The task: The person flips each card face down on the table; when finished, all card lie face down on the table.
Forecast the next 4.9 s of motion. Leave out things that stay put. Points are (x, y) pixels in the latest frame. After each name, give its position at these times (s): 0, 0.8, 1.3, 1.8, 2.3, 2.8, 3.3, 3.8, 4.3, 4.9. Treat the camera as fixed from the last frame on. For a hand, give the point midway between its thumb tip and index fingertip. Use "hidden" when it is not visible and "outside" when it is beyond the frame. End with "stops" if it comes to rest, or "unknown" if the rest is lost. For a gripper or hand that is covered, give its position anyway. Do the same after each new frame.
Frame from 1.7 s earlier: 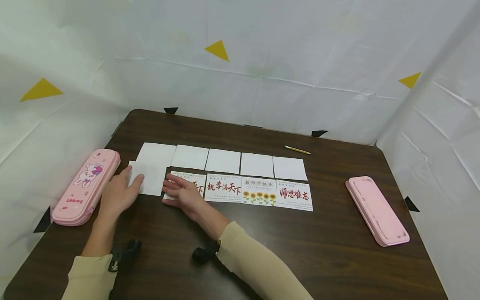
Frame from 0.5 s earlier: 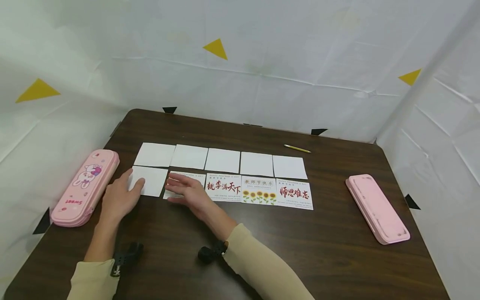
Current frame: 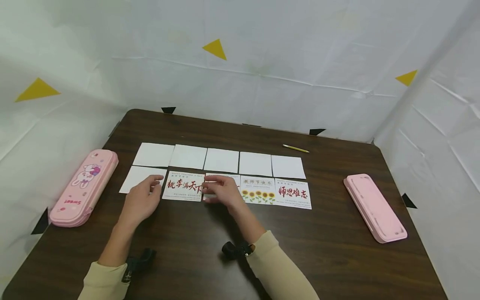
white card with red calligraphy: (184, 186) (184, 186) (184, 186) (184, 185) (183, 184) (187, 177) (184, 172) (184, 179) (184, 182) (184, 183)
left hand: (166, 178) (170, 180) (171, 180) (172, 180) (171, 178) (171, 172) (168, 166) (174, 171) (175, 174) (177, 176)

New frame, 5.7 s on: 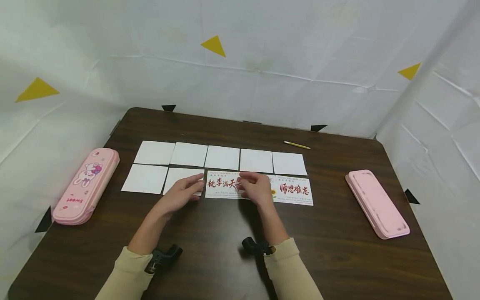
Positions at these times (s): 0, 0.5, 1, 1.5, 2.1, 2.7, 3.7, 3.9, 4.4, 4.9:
white card with red calligraphy: (223, 185) (224, 185) (223, 184) (225, 184) (224, 184) (225, 184) (225, 183) (226, 182) (224, 171) (222, 177)

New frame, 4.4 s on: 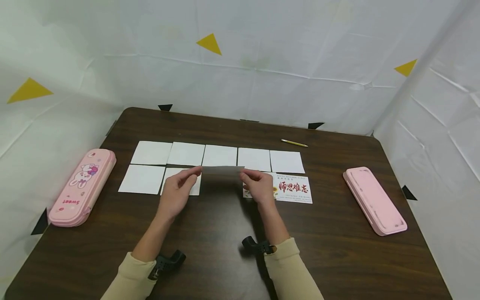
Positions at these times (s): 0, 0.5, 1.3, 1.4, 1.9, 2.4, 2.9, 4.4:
white card with red calligraphy: (223, 170) (221, 176) (220, 182) stops
left hand: (203, 171) (206, 173) (210, 178) (210, 178) (211, 175) (241, 181) (248, 181) (243, 174)
right hand: (242, 172) (241, 176) (241, 181) (241, 181) (244, 180) (277, 177) (279, 181) (279, 176)

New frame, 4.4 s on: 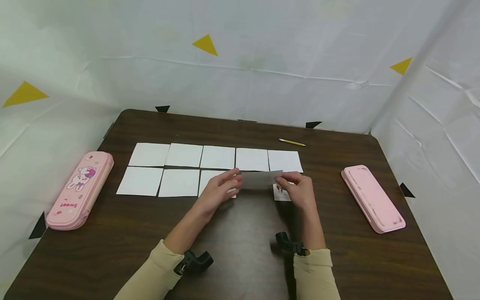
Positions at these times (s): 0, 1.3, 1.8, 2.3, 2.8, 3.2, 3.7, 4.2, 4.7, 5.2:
left hand: (241, 174) (243, 174) (244, 174) (274, 182) (277, 181) (278, 181) (277, 182) (275, 175) stops
right hand: (278, 176) (275, 181) (277, 180) (305, 181) (308, 182) (308, 183) (311, 183) (315, 179) (314, 177) (312, 184)

